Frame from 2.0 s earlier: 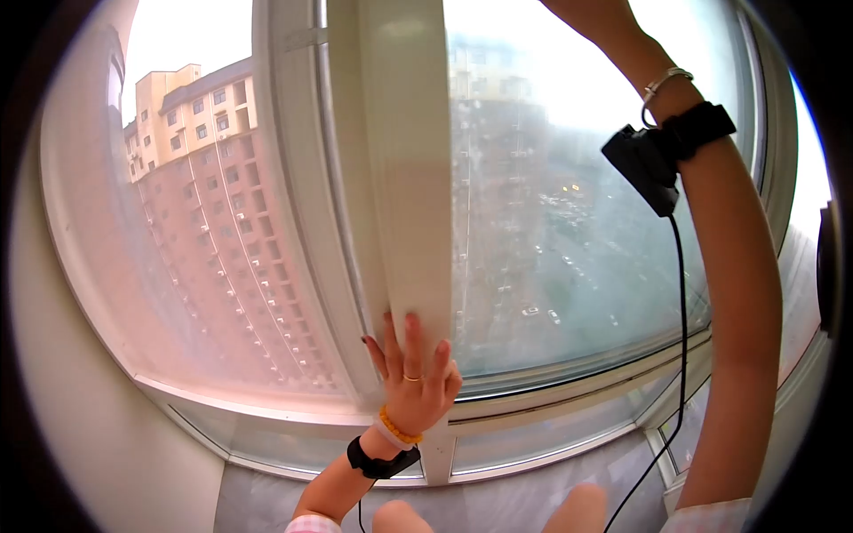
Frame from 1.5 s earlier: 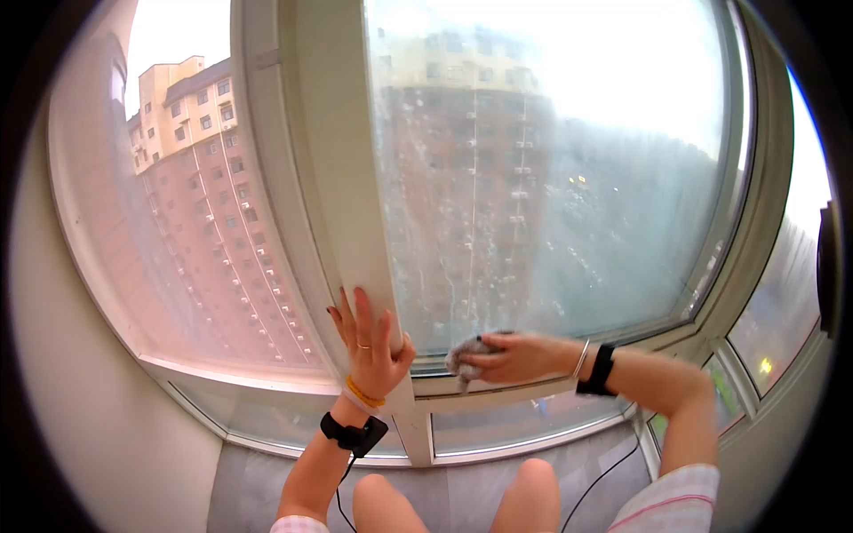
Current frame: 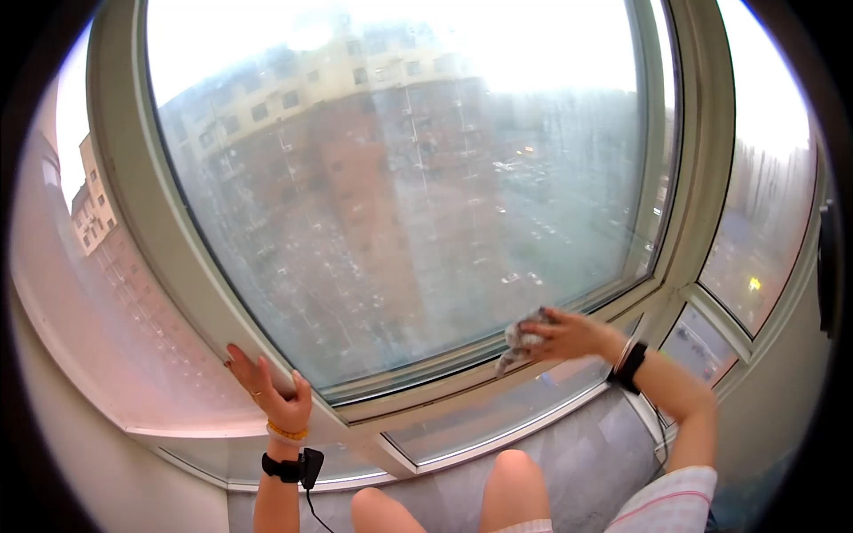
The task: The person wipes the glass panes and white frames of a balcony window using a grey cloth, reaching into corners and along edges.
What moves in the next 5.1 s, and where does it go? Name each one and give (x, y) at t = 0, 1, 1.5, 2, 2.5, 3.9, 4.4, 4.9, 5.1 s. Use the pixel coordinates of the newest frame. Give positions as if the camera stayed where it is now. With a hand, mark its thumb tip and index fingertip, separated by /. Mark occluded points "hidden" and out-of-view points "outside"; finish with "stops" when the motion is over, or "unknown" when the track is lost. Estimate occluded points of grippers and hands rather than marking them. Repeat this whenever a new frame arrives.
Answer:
grey cloth: (524, 338) (635, 55) (181, 48) (672, 46) (168, 12) (661, 234) (435, 364) (650, 257) (655, 257)
left hand: (285, 377)/(257, 356) (283, 378)/(257, 356) (284, 379)/(260, 357) (288, 379)/(265, 358) (284, 379)/(263, 358) (291, 383)/(276, 366) stops
right hand: (549, 321)/(531, 323) (644, 66)/(646, 47) (163, 121)/(141, 107) (649, 31)/(664, 30) (182, 55)/(159, 64) (648, 240)/(660, 232) (420, 385)/(421, 362) (642, 269)/(662, 257) (643, 269)/(660, 254)

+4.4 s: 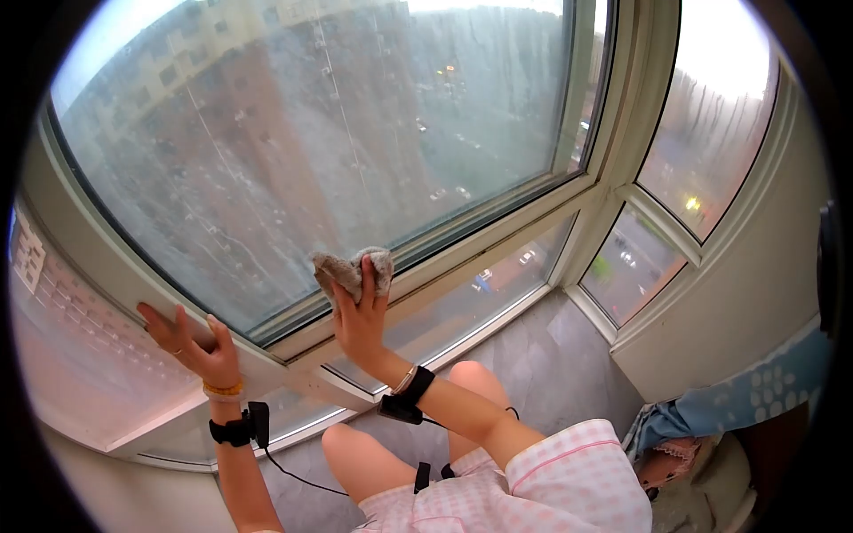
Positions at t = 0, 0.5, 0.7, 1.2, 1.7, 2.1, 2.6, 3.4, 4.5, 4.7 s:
grey cloth: (352, 273) (584, 153) (589, 154) (326, 317) (336, 340) (391, 316) (276, 353) (281, 352) (280, 360) (300, 353)
left hand: (202, 319)/(177, 302) (202, 316)/(174, 300) (202, 318)/(176, 301) (208, 317)/(174, 306) (202, 317)/(175, 307) (203, 318)/(177, 306) (203, 319)/(181, 306) (206, 321)/(182, 304) outside unknown
right hand: (341, 299)/(335, 272) (576, 165)/(597, 153) (576, 166)/(595, 152) (316, 341)/(311, 314) (361, 345)/(356, 310) (409, 326)/(400, 290) (286, 377)/(266, 350) (292, 369)/(274, 348) (290, 367)/(270, 349) unknown

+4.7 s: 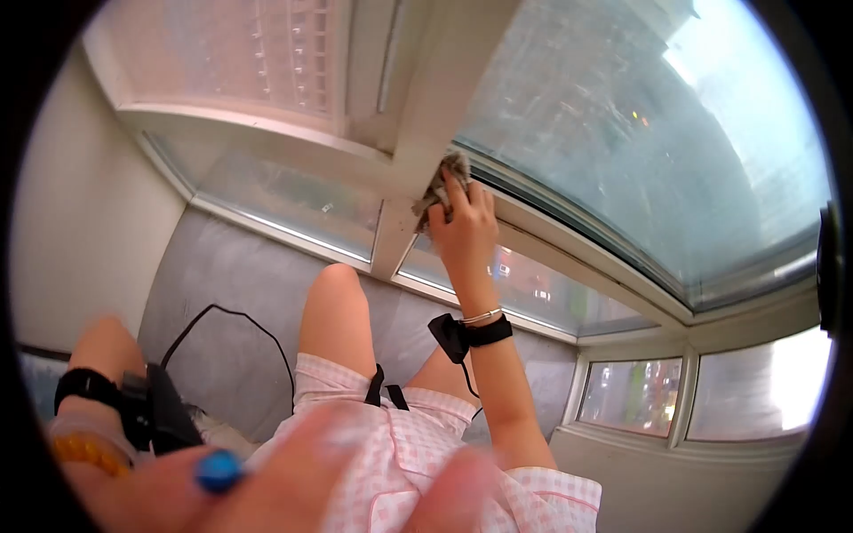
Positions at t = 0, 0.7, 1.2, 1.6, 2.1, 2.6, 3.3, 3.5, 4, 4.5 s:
grey cloth: (457, 200) (499, 230) (512, 205) (601, 265) (541, 239) (688, 318) (557, 281) (555, 284) (666, 287) (505, 197)

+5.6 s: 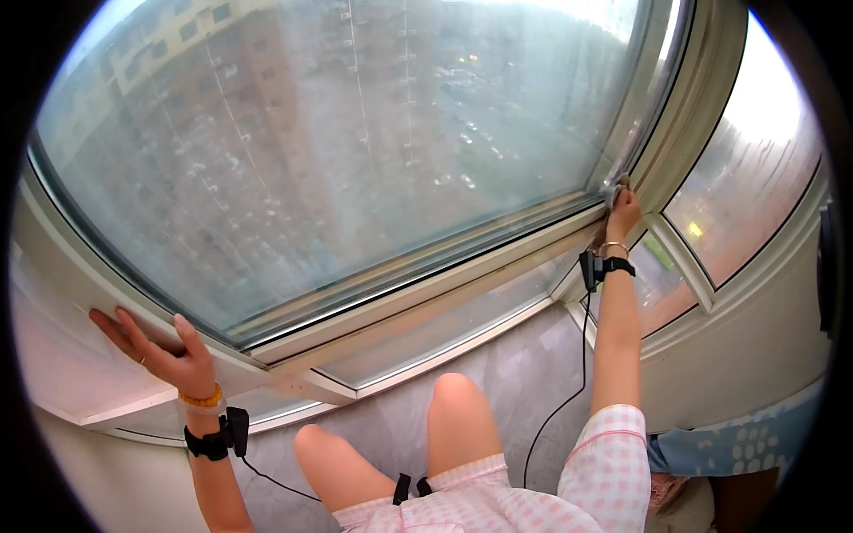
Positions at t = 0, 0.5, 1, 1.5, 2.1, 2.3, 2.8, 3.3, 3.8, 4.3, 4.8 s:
grey cloth: (617, 193) (580, 263) (622, 194) (593, 250) (551, 242) (439, 300) (262, 355) (274, 400) (362, 403) (218, 453) (227, 392)
right hand: (623, 188)/(619, 198) (609, 226)/(603, 238) (614, 199)/(620, 189) (624, 203)/(622, 194) (552, 240)/(550, 227) (444, 291)/(440, 272) (260, 368)/(249, 354) (282, 361)/(265, 342) (374, 400)/(368, 369) (358, 414)/(352, 406) (359, 423)/(350, 417)

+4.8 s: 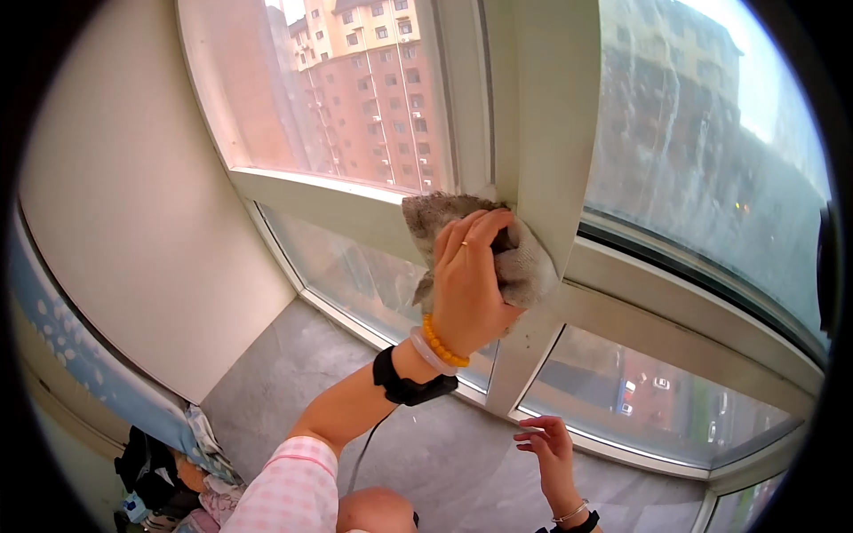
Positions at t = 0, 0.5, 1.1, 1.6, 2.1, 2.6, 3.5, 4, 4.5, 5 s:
grey cloth: (496, 251) (501, 363) (712, 435) (669, 320) (593, 304) (755, 452) (524, 422) (683, 492) outside outside
left hand: (519, 278)/(505, 218) (528, 407)/(510, 382) (536, 473)/(561, 486) (539, 462)/(568, 470) (550, 478)/(578, 491) (510, 449)/(547, 442) (501, 467)/(548, 457) (519, 468)/(566, 457) unknown
right hand: (532, 439)/(532, 425) (549, 445)/(549, 424) (690, 431)/(730, 428) (647, 353)/(661, 327) (567, 342)/(573, 320) (756, 446)/(769, 446) (511, 430)/(523, 416) (693, 495)/(705, 493) outside (671, 525)/(683, 526)

